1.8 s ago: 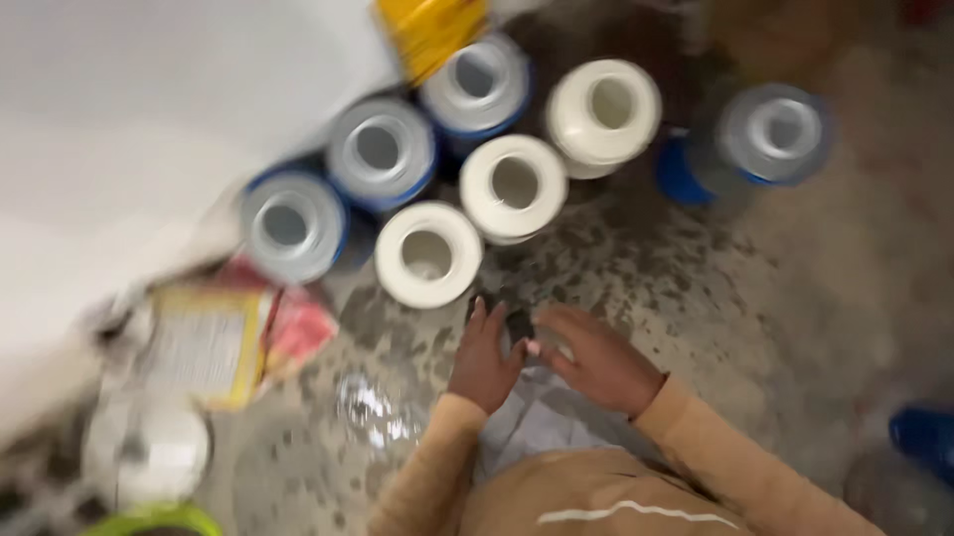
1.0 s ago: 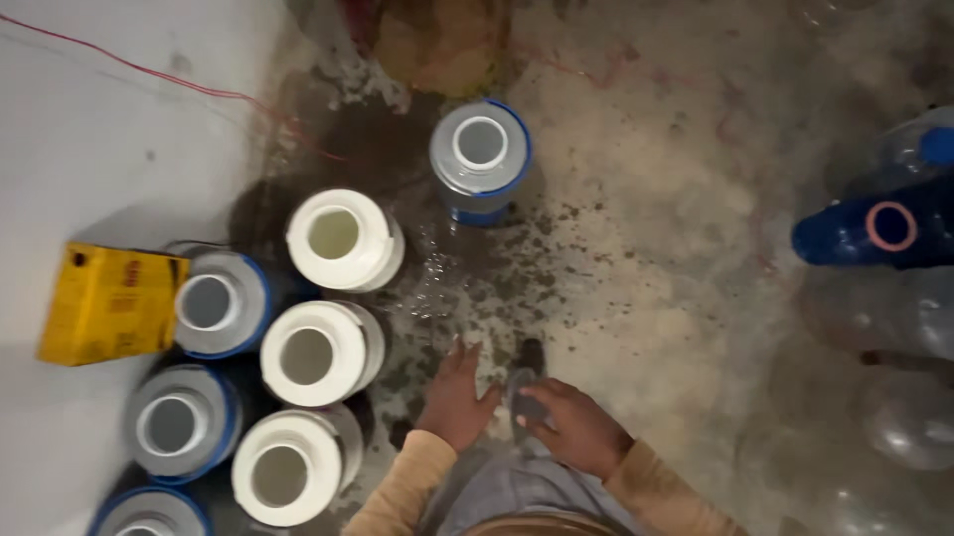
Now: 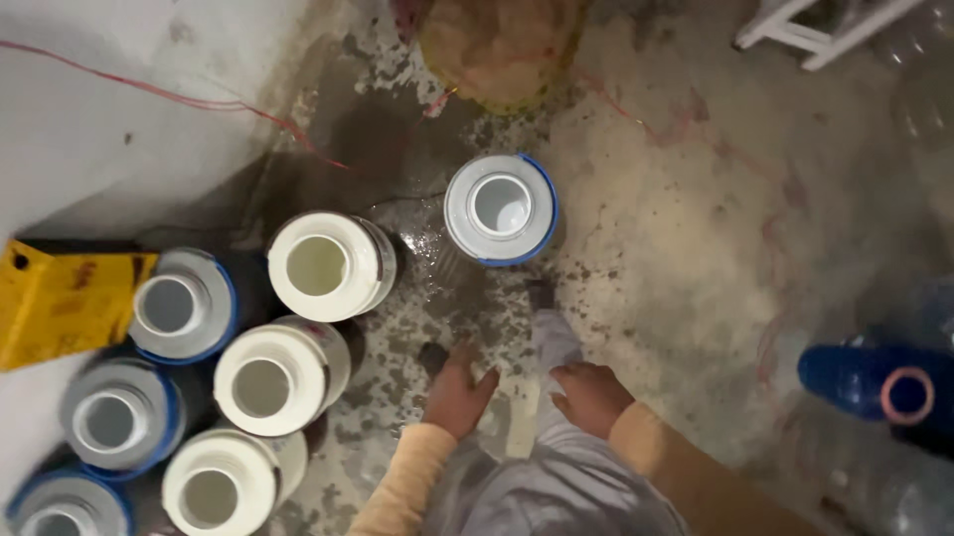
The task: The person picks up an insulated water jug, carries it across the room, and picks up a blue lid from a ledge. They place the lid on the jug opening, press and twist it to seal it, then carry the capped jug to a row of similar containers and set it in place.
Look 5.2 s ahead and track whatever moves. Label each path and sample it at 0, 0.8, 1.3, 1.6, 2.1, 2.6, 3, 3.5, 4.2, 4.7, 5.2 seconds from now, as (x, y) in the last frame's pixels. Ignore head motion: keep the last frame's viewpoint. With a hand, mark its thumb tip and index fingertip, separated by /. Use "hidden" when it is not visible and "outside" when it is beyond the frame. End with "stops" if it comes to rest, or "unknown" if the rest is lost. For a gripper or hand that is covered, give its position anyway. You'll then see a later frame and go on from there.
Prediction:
blue and grey insulated water jug: (502, 210) (499, 218) (517, 236) (531, 287) (525, 337) (549, 327) (644, 249) (757, 102) outside outside outside
left hand: (495, 373)/(476, 346) (556, 403)/(534, 401) (556, 419)/(545, 416) (525, 430)/(520, 428) (441, 462)/(476, 430) (442, 397)/(459, 381) (554, 304)/(543, 300) (677, 139)/(634, 162) (616, 7)/(592, 34) outside outside
right hand: (556, 397)/(554, 375) (507, 238)/(501, 232) (518, 250)/(515, 251) (549, 310)/(536, 312) (618, 342)/(624, 342) (694, 299)/(682, 259) (901, 132)/(867, 97) outside outside outside outside

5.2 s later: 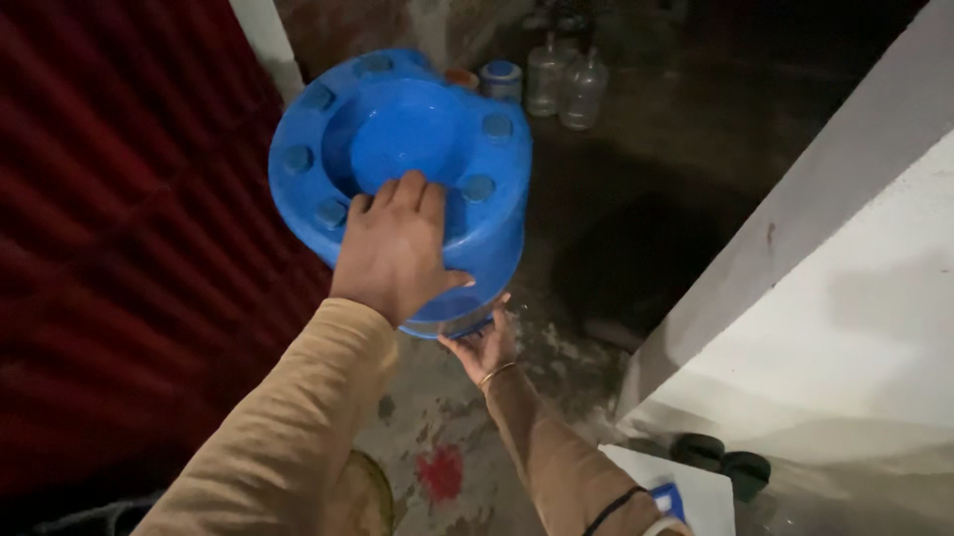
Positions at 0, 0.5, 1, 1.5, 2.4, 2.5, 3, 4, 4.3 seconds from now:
blue and grey insulated water jug: (410, 186) (409, 205) (313, 430) outside hidden hidden hidden hidden hidden
left hand: (462, 287)/(439, 194) (451, 309)/(416, 221) (248, 478)/(170, 475) outside unknown
right hand: (509, 296)/(474, 295) (520, 313)/(502, 310) (448, 378)/(462, 392) outside unknown

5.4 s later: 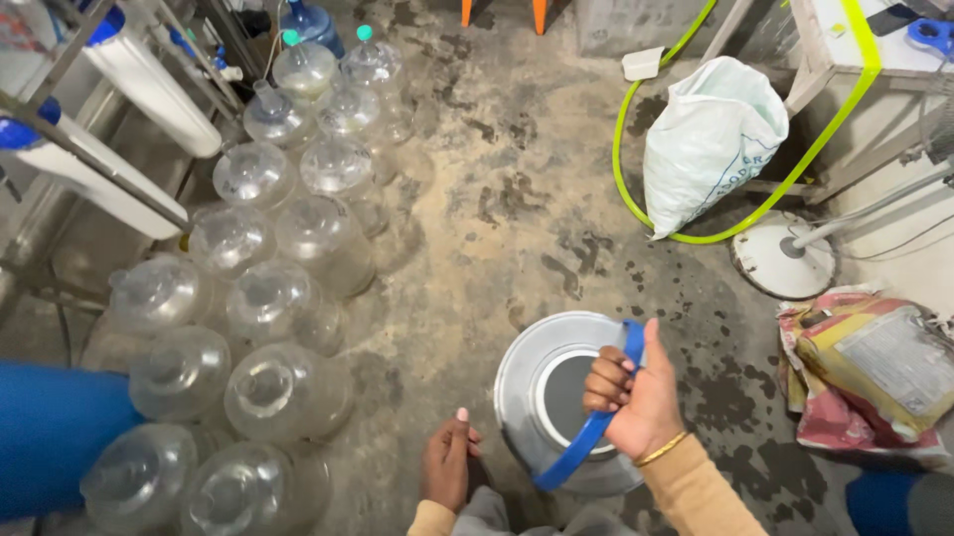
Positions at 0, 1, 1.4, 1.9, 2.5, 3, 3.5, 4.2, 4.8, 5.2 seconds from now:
blue and grey insulated water jug: (578, 402) (599, 151) (571, 87) (583, 7) outside outside outside outside outside outside
left hand: (461, 414)/(478, 438) (495, 179)/(504, 197) (481, 132)/(491, 152) (510, 67)/(513, 87) outside/(525, 12) outside outside outside outside outside
right hand: (656, 317)/(633, 369) (629, 90)/(615, 130) (608, 33)/(597, 64) outside outside outside outside outside outside outside

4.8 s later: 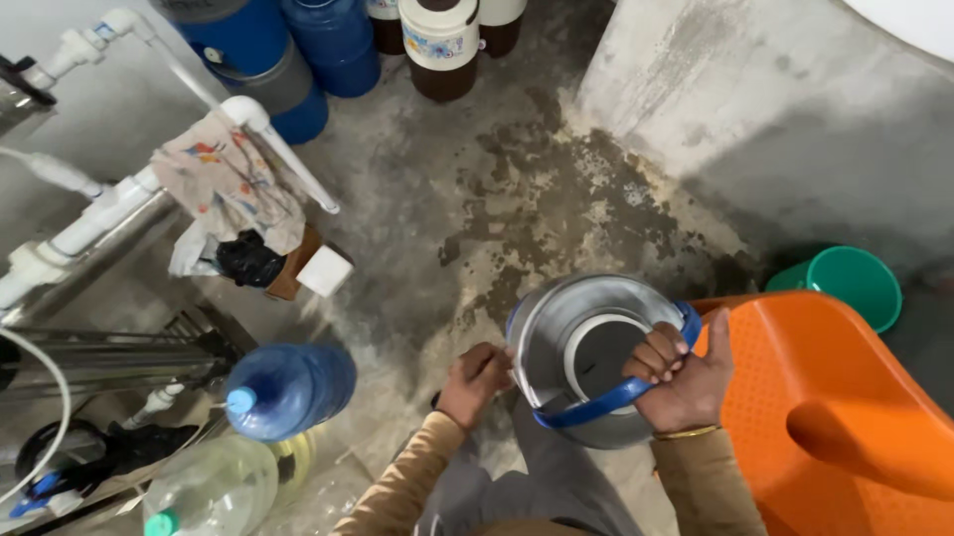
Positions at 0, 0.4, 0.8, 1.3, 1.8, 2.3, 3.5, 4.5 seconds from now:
blue and grey insulated water jug: (599, 360) (614, 291) (631, 241) (640, 171) (634, 175) (605, 198) (574, 202) (574, 202)
left hand: (502, 356)/(507, 365) (543, 283)/(541, 303) (579, 238)/(576, 254) (577, 177)/(581, 187) (635, 201)/(640, 212) (670, 257)/(678, 264) (610, 111)/(604, 119) (646, 74)/(632, 82)
right hand: (728, 312)/(686, 355) (721, 208)/(690, 246) (720, 146)/(697, 186) (713, 74)/(707, 108) (650, 102)/(663, 113) (612, 149)/(619, 153) (644, 95)/(632, 104) outside

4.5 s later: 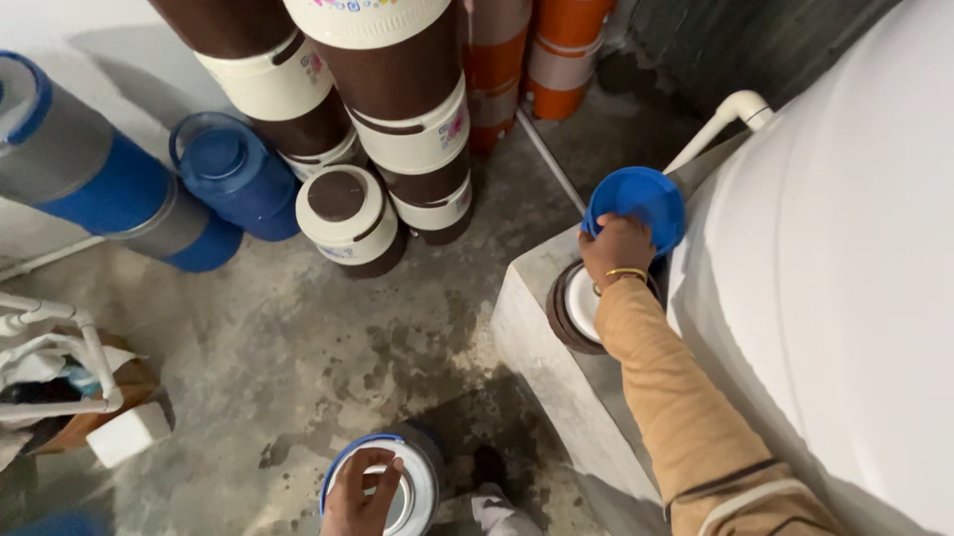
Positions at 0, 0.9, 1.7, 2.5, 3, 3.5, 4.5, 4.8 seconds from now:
round blue lid: (635, 211) (512, 213) outside outside outside (395, 516) outside outside
left hand: (398, 465)/(389, 458) (403, 436)/(395, 432) outside outside outside outside/(345, 534) outside/(302, 519) outside/(302, 498)
right hand: (584, 234)/(598, 224) (531, 226)/(526, 222) (329, 516)/(332, 435) outside/(397, 522) outside/(415, 513) (405, 520)/(426, 489) outside/(359, 524) outside/(363, 490)

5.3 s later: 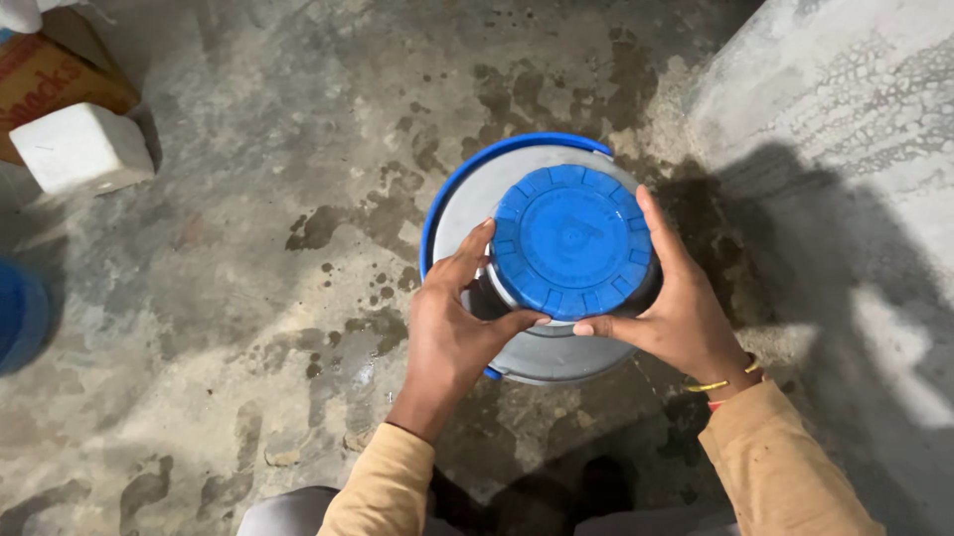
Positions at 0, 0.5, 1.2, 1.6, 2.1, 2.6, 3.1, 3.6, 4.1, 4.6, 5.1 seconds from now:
round blue lid: (571, 241) (556, 243) (542, 242) (550, 245) (561, 244) (558, 242) (556, 241) (553, 234) (546, 234) (538, 231) (537, 231)
left hand: (541, 323)/(489, 217) (529, 318)/(475, 222) (520, 319)/(466, 222) (528, 321)/(476, 228) (545, 313)/(477, 214) (540, 327)/(482, 217) (530, 317)/(474, 217) (516, 286)/(475, 215) (485, 257)/(466, 215) (458, 250)/(455, 214) (457, 249)/(452, 218)
right hand: (579, 330)/(640, 186) (565, 327)/(627, 188) (553, 326)/(626, 190) (559, 328)/(629, 193) (572, 330)/(635, 193) (572, 325)/(627, 195) (572, 322)/(622, 195) (567, 286)/(626, 180) (604, 230)/(625, 188) (601, 229)/(606, 199) (606, 238)/(601, 238)

